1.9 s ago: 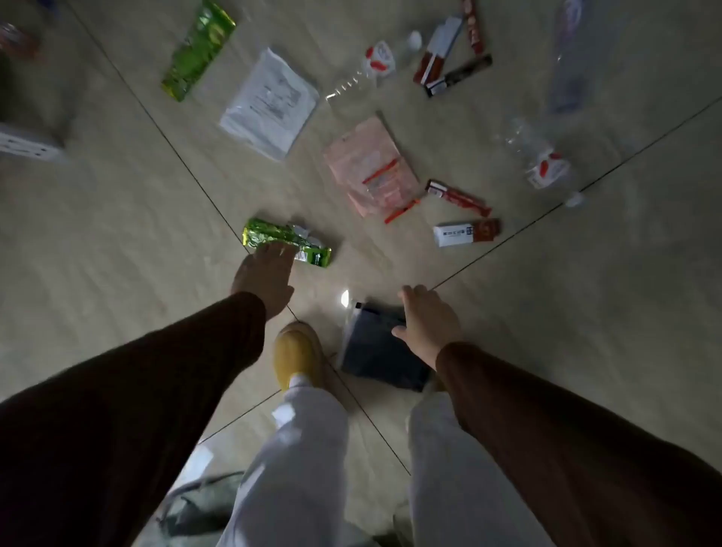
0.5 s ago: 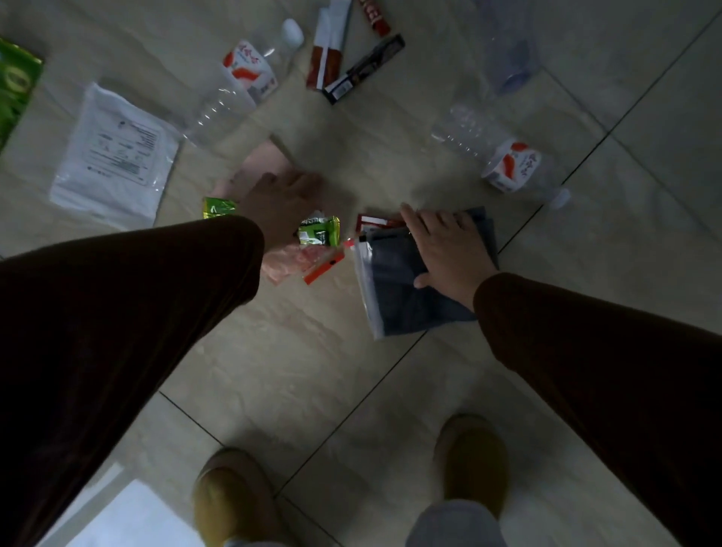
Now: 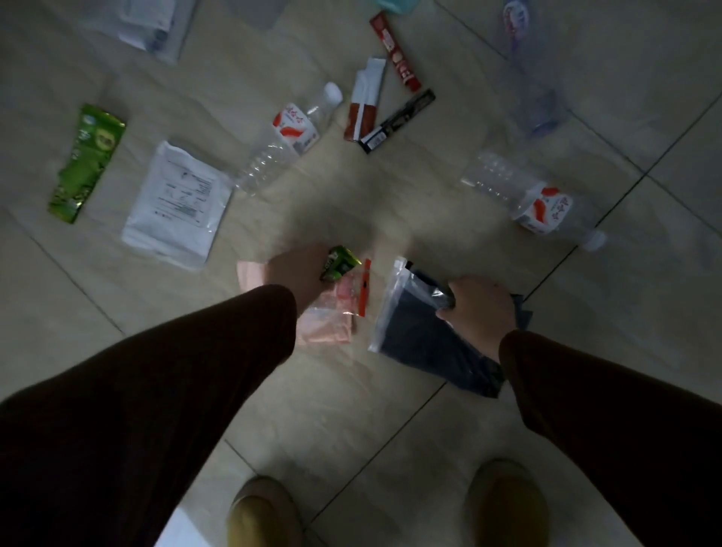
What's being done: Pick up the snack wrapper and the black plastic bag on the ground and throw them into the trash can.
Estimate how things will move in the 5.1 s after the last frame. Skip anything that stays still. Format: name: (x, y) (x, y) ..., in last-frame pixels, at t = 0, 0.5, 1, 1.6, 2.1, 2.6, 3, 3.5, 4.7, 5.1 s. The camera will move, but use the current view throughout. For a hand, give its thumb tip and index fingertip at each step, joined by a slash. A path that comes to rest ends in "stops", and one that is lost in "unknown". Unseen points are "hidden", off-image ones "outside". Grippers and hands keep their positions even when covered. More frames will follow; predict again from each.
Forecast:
green snack wrapper: (336, 264) (159, 260) (184, 265) (254, 392) (478, 162) outside outside outside outside hidden
black plastic bag: (442, 333) (346, 311) (332, 296) (495, 316) outside outside outside outside outside outside
pink plastic bag: (316, 305) (207, 258) (216, 276) (326, 383) (623, 159) outside outside outside outside hidden
white printed pouch: (178, 204) (178, 204) (196, 201) (269, 258) outside outside outside outside hidden hidden
left hand: (336, 280)/(332, 251) (172, 235)/(175, 227) (190, 237)/(165, 237) (273, 332)/(265, 322) outside outside outside outside outside outside
right hand: (435, 308)/(451, 300) (342, 287)/(353, 274) (328, 274)/(342, 265) (547, 299)/(552, 288) outside unknown

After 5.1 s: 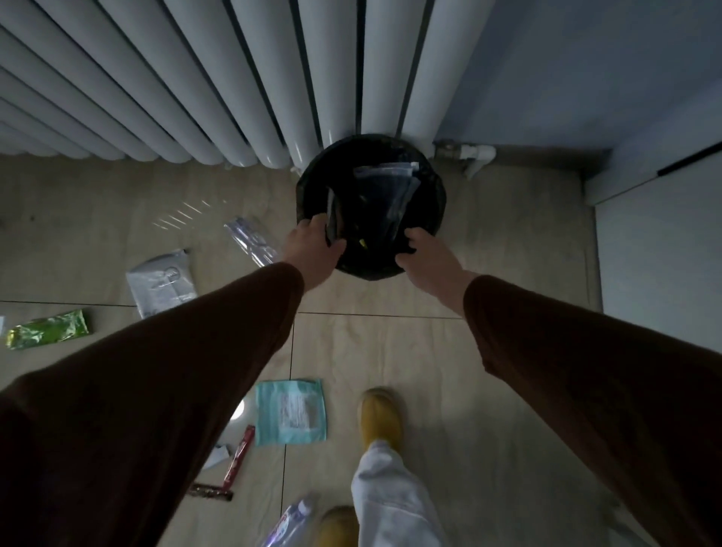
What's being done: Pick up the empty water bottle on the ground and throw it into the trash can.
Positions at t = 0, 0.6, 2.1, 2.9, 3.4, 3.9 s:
water bottle with red and white label: (131, 455) (131, 455) (131, 455) (131, 455) (191, 485) (212, 480)
water bottle with red and white label: outside outside outside outside outside (245, 543)
left hand: (340, 240)/(324, 219) outside/(224, 489) outside (131, 480)/(124, 445) (189, 513)/(184, 476) (206, 500)/(205, 464)
right hand: (397, 255)/(400, 237) (352, 529)/(353, 472) outside outside (225, 544)/(266, 544) (235, 533)/(273, 529)

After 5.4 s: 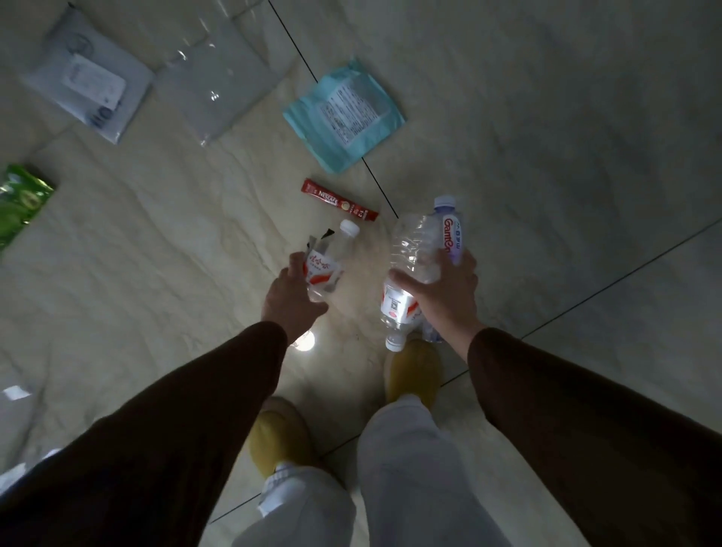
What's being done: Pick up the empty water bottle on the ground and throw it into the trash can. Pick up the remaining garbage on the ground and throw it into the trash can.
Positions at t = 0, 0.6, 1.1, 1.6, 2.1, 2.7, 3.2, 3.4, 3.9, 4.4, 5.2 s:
water bottle with red and white label: (322, 271) (318, 87) outside outside outside outside outside outside outside hidden hidden
water bottle with red and white label: (407, 282) (551, 86) outside outside outside outside outside stops
purple-tinted Ganten bottle: (447, 265) (609, 51) outside outside outside outside outside outside outside hidden hidden
pair of white and brown sachets: (315, 245) outside outside hidden hidden hidden hidden hidden hidden hidden hidden
left hand: (327, 307)/(308, 265) (378, 117)/(297, 32) outside outside outside outside outside outside outside outside outside
right hand: (392, 272)/(425, 258) outside/(597, 7) outside unknown

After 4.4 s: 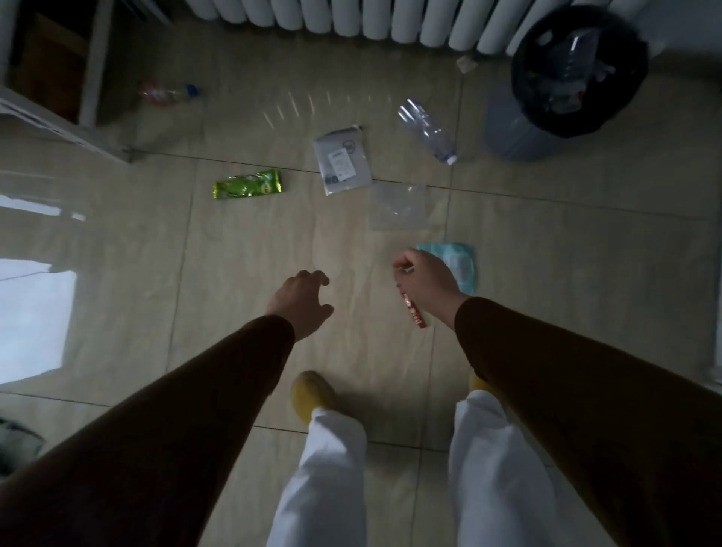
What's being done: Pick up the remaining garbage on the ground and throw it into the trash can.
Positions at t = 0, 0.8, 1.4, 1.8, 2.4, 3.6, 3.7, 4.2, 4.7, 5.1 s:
green snack wrapper: (247, 184) (247, 184) (247, 184) (249, 187) (301, 180) (392, 214) (390, 222) (393, 286) (385, 299) (433, 270)
orange-label bottle with blue cap: (167, 92) (167, 92) (167, 92) (167, 92) (235, 148) (349, 173) (356, 171) (375, 194) (382, 204) (415, 166)
grey mailer bag with label: (342, 160) (342, 160) (342, 160) (342, 160) (342, 160) (343, 167) (346, 166) (366, 194) (370, 206) (404, 175)
clear plastic bag: (399, 206) (399, 206) (399, 206) (399, 206) (399, 206) (380, 204) (380, 205) (388, 278) (369, 287) (424, 249)
left hand: (330, 306)/(325, 281) (213, 183)/(211, 159) (160, 130)/(163, 102) (174, 116)/(174, 79) (230, 161)/(233, 143) (343, 176)/(364, 169) (347, 176)/(374, 166) (370, 203)/(387, 194) (377, 214)/(394, 206) (410, 179)/(419, 165)
right hand: (396, 270)/(395, 268) (282, 154)/(289, 149) (226, 161)/(236, 149) (244, 185)/(249, 168) (298, 189)/(307, 184) (414, 219)/(426, 211) (409, 227)/(419, 222) (405, 284)/(417, 286) (397, 296)/(401, 295) (447, 272)/(447, 274)

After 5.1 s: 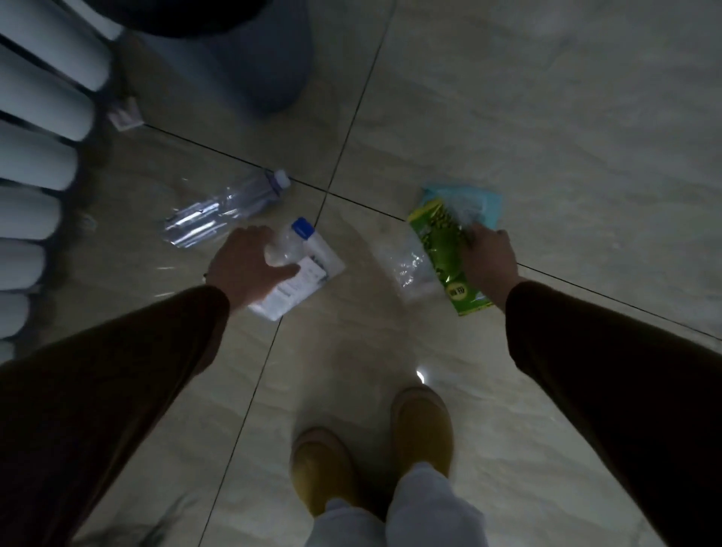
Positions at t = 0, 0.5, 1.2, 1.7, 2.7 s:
green snack wrapper: (449, 257) (418, 259) (456, 270) outside outside
orange-label bottle with blue cap: (276, 253) (264, 252) (292, 307) outside outside
grey mailer bag with label: (288, 276) (284, 279) (332, 303) outside outside
clear plastic bag: (413, 265) (389, 268) (398, 258) outside outside
teal pouch: (465, 211) (452, 221) (442, 181) outside outside
clear bottle with white cap: (226, 210) (256, 210) (257, 290) (3, 7) outside
left hand: (298, 271)/(276, 246) (289, 259)/(260, 221) (320, 281)/(271, 281) outside outside
right hand: (468, 242)/(467, 239) (413, 257)/(453, 212) (466, 253)/(464, 245) outside outside

